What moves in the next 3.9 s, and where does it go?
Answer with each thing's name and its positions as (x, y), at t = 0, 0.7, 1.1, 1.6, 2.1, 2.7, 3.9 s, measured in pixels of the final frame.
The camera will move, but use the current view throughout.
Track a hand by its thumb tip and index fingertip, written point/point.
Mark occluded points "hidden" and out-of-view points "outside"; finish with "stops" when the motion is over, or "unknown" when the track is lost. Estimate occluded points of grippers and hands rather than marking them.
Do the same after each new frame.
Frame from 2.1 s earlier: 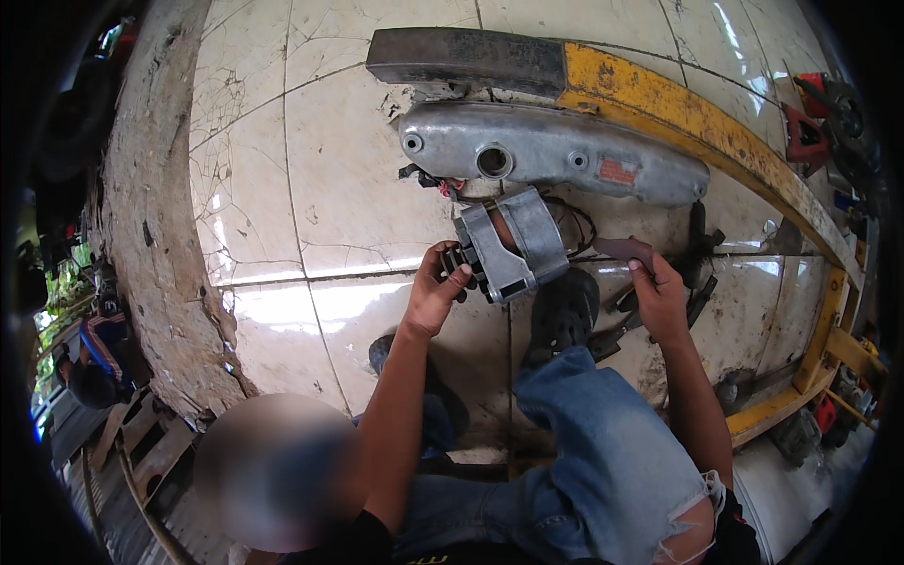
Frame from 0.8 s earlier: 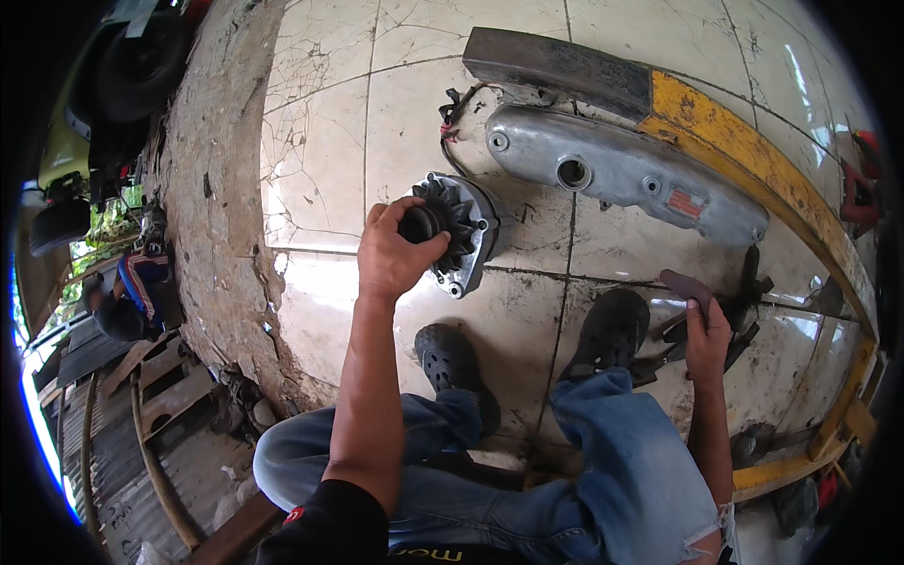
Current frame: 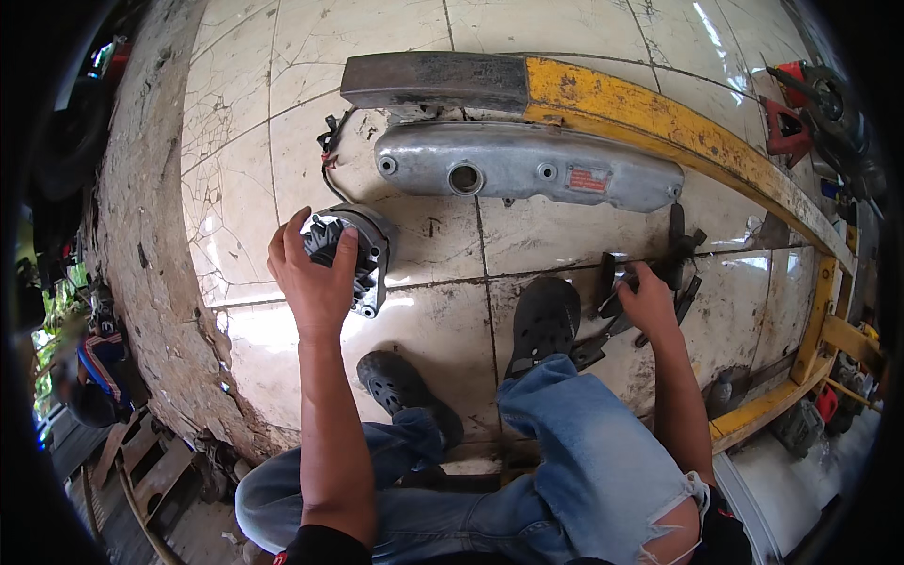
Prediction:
silver alternator with pulley: (347, 254) (351, 304) stops
long silver valve cover: (525, 162) (543, 179) (578, 226) (416, 196) (414, 200) (400, 193) (401, 211)
large wooden wire brush: (653, 282) (653, 282) (653, 282) (653, 282) (653, 282) (653, 282) (669, 270)
left hand: (353, 232)/(310, 210) (405, 156)/(393, 164) (401, 223)/(385, 215) (246, 268)/(281, 275) (297, 286)/(305, 274) (289, 278)/(302, 261) (205, 319)/(183, 271)
right hand: (626, 278)/(635, 261) (696, 200)/(689, 195) (762, 235)/(755, 225) (614, 45)/(616, 63) (593, 46)/(606, 50) (581, 35)/(598, 27) (649, 282)/(654, 279)

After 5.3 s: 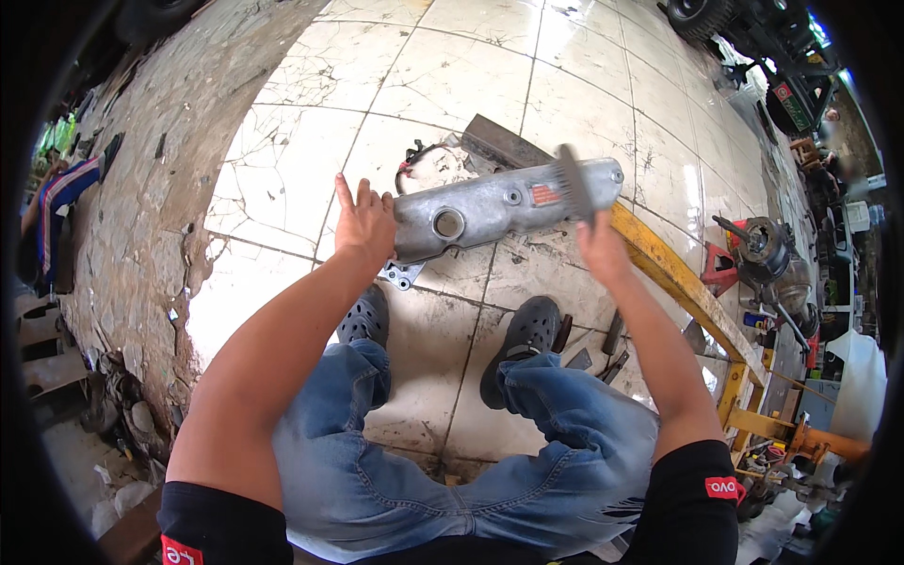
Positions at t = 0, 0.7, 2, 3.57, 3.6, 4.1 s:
large wooden wire brush: (578, 191) (548, 170) (589, 201) (456, 219) (457, 208) (445, 190)
left hand: (393, 254)/(384, 195) (381, 258)/(371, 195) (378, 260)/(373, 196) (388, 222)/(376, 229) (390, 222)/(375, 227) (396, 226)/(372, 219)
right hand: (584, 221)/(596, 221) (569, 201)/(585, 202) (567, 227)/(576, 230) (439, 276)/(464, 258) (438, 266)/(462, 250) (431, 247)/(456, 234)

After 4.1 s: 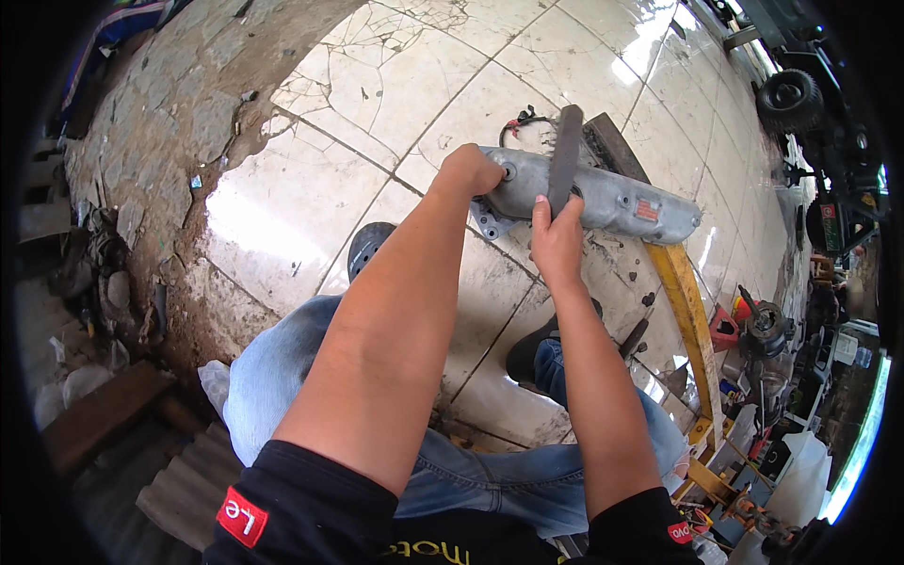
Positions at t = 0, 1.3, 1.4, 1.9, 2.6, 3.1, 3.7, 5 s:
large wooden wire brush: (564, 164) (609, 215) (624, 201) (571, 261) (654, 203) (650, 310) (577, 325) (577, 325)
thin metal-handled brush: hidden hidden hidden hidden hidden hidden (557, 367) (615, 200)
left hand: (503, 175)/(473, 159) (502, 174)/(467, 152) (499, 172)/(467, 153) (499, 172)/(462, 153) (489, 168)/(456, 141) (484, 166)/(451, 144) (461, 157)/(422, 144) (482, 174)/(468, 160)
right hand: (536, 210)/(559, 207) (599, 247)/(610, 241) (605, 234)/(616, 227) (539, 276)/(551, 276) (612, 221)/(624, 223) (628, 332)/(632, 329) (587, 344)/(583, 353) (607, 191)/(599, 195)

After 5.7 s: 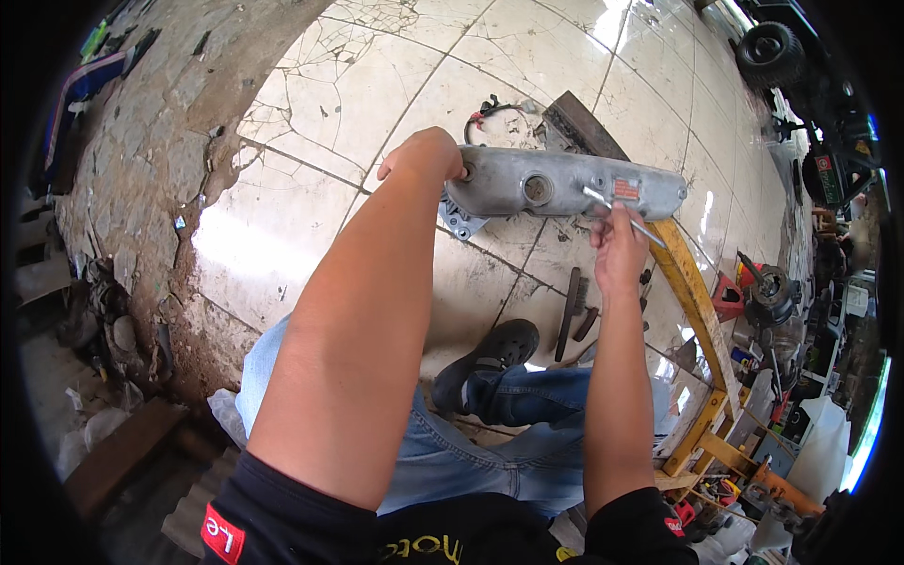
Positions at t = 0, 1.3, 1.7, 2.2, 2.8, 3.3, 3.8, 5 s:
thin metal-handled brush: (623, 216) (582, 264) (585, 239) (542, 233) (540, 268) (562, 218) (525, 242) (516, 225)
left hand: (457, 176)/(435, 162) (452, 173)/(425, 157) (450, 171)/(424, 148) (454, 170)/(425, 152) (464, 172)/(431, 164) (459, 176)/(434, 162) (461, 173)/(436, 161) (466, 166)/(465, 142)
right hand: (611, 203)/(606, 204) (563, 250)/(557, 240) (576, 229)/(563, 221) (529, 223)/(528, 208) (531, 250)/(528, 234) (539, 217)/(538, 202) (509, 230)/(504, 210) (514, 214)/(507, 193)

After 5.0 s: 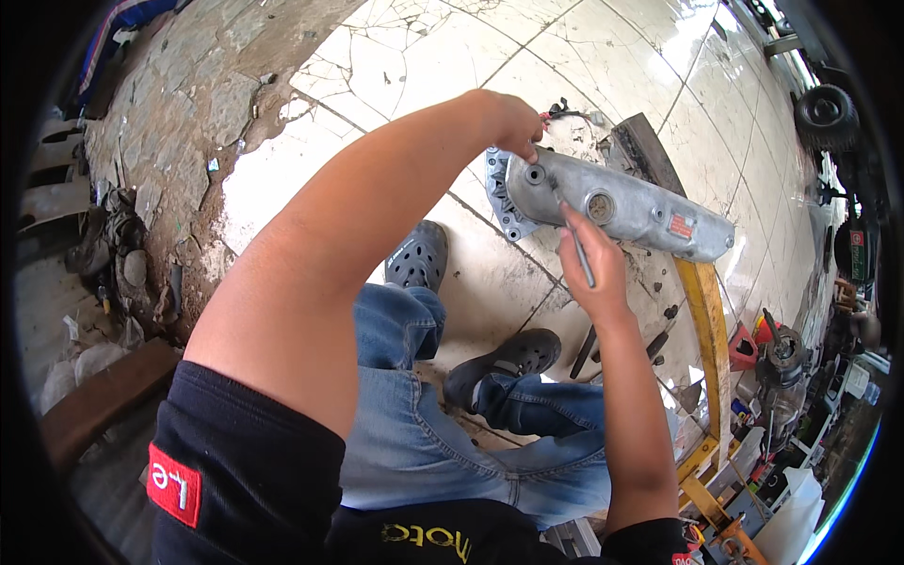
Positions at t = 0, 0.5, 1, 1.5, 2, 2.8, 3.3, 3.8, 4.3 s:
folded brown sandpaper: (608, 346) (608, 346) (608, 346) (608, 346) (608, 346) (606, 350) (668, 280) (601, 196) (535, 218)
thin metal-handled brush: (575, 240) (573, 263) (539, 231) (531, 263) (631, 289) (580, 314) stops
left hand: (531, 167)/(531, 141) (527, 167)/(517, 133) (546, 120)/(531, 104) (459, 111)/(450, 98) (478, 112)/(475, 92) (517, 108)/(498, 91) (538, 108)/(524, 85) (535, 153)/(540, 148) (532, 204)/(541, 203)
right hand: (574, 228)/(571, 205) (566, 246)/(567, 223) (532, 224)/(525, 199) (531, 252)/(523, 225) (617, 285)/(614, 289) (602, 357)/(603, 364) (662, 286)/(675, 275) (599, 198)/(597, 187) (543, 223)/(535, 215)

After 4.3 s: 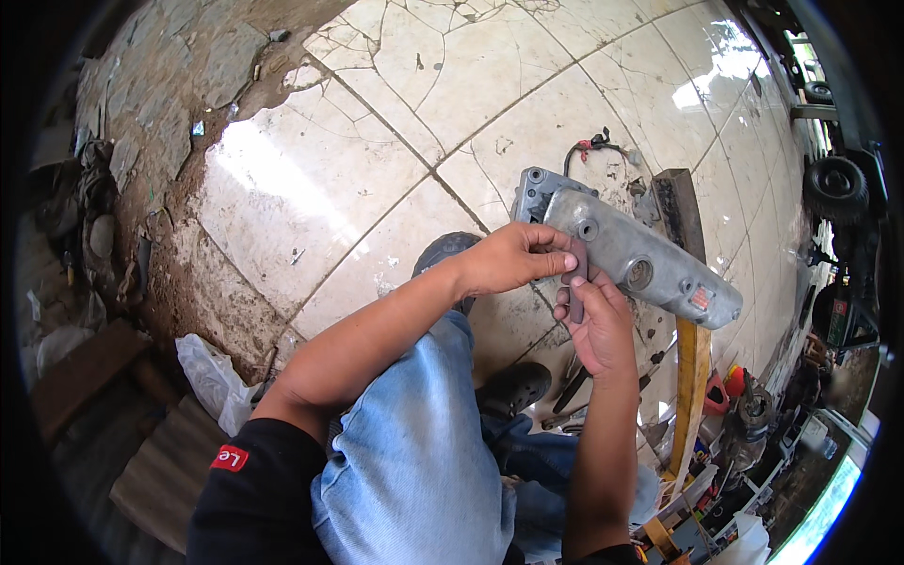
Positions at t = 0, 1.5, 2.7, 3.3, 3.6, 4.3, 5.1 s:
folded brown sandpaper: (576, 278) (581, 183) (567, 200) (566, 192) (551, 224) (563, 207) (571, 190)
left hand: (574, 259)/(578, 255) (569, 224)/(571, 191) (568, 260)/(562, 206) (577, 269)/(561, 205) (552, 287)/(551, 234) (566, 279)/(571, 216) (570, 236)/(565, 197)
right hand: (577, 279)/(568, 265) (685, 260)/(686, 243) stops

